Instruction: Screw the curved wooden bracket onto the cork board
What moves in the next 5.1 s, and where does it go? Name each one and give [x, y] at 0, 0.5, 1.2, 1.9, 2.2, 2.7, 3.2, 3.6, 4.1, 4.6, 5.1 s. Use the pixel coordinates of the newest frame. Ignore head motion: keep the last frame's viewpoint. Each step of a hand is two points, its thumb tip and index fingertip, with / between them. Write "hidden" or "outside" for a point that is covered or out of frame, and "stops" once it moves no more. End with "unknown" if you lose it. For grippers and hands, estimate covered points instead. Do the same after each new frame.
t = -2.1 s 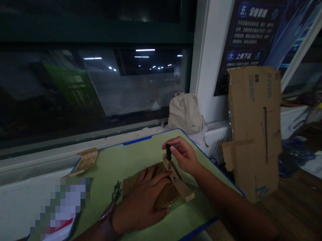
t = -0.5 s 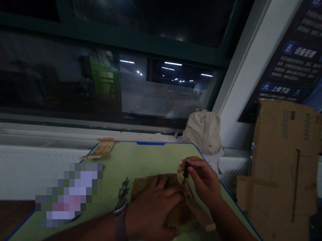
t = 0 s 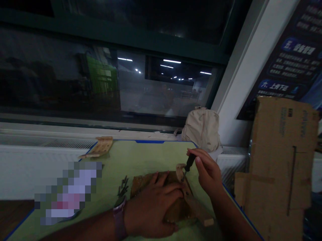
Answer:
left hand: [179, 239]/[186, 199] [178, 238]/[185, 199] [178, 238]/[185, 198] [177, 236]/[186, 199] [178, 238]/[184, 198] [177, 237]/[185, 198] [178, 236]/[186, 198] [177, 238]/[186, 196] [173, 231]/[185, 199] stops
right hand: [195, 156]/[187, 151] [195, 153]/[189, 152] [196, 156]/[189, 154] [194, 159]/[190, 158] [188, 161]/[188, 158] [192, 167]/[186, 160] [191, 155]/[195, 156] [190, 166]/[186, 160] [190, 154]/[196, 153] [191, 162]/[189, 159] [196, 154]/[198, 159]

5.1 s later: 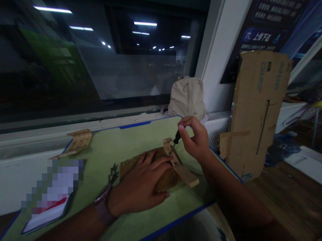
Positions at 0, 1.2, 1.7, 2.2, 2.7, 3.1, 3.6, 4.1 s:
black-handled screwdriver: [177, 139] [170, 142] [177, 139] [170, 144] [178, 136] [168, 145] [177, 137] [166, 143]
left hand: [166, 195]/[174, 168] [165, 196]/[174, 167] [167, 198]/[174, 168] [172, 199]/[174, 166] stops
right hand: [179, 126]/[181, 130] [172, 134]/[172, 132] [179, 125]/[184, 129] [170, 138]/[175, 134] [176, 126]/[184, 125] [171, 139]/[171, 135] [178, 122]/[180, 126] [172, 139]/[161, 133]

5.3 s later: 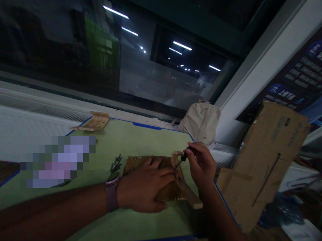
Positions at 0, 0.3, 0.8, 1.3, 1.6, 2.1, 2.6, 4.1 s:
right hand: [186, 150]/[186, 145] [198, 146]/[193, 147] [186, 153]/[181, 146] [198, 143]/[198, 148] [194, 148]/[190, 144] [191, 145]/[193, 147] [192, 148]/[187, 145] [189, 151]/[186, 151]

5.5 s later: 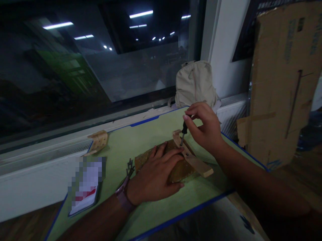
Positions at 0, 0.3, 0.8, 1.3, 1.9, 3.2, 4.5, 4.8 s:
black-handled screwdriver: [185, 130] [178, 133] [183, 131] [180, 135] [181, 131] [177, 131] [181, 132] [178, 129]
right hand: [185, 116]/[185, 118] [179, 125]/[173, 123] [183, 118]/[184, 119] [178, 128]/[179, 124] [179, 124]/[179, 115] [178, 124]/[178, 115] [178, 125]/[182, 115] [180, 123]/[178, 115]

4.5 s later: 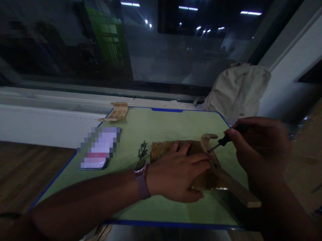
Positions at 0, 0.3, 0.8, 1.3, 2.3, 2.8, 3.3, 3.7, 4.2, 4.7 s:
left hand: [203, 197]/[210, 167] [204, 197]/[211, 167] [204, 197]/[210, 167] [203, 198]/[210, 167] [206, 200]/[212, 167] [205, 200]/[212, 167] [205, 203]/[210, 170] [203, 206]/[209, 169] [207, 208]/[210, 172] [206, 194]/[213, 168]
right hand: [223, 130]/[238, 121] [230, 129]/[231, 119] [226, 129]/[226, 118] [235, 127]/[235, 123] [228, 130]/[236, 125] [237, 126]/[230, 120] [237, 123]/[234, 128] [235, 134]/[226, 125] [230, 123]/[230, 127] [234, 138]/[220, 129]

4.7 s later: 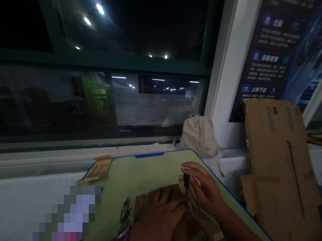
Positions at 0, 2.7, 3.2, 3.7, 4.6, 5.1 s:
black-handled screwdriver: [187, 183] [191, 178] [194, 175] [191, 179] stops
right hand: [191, 177]/[181, 172] [196, 172]/[186, 163] [190, 167]/[192, 164] [197, 177]/[189, 169] [193, 174]/[188, 168] [193, 175]/[186, 170]

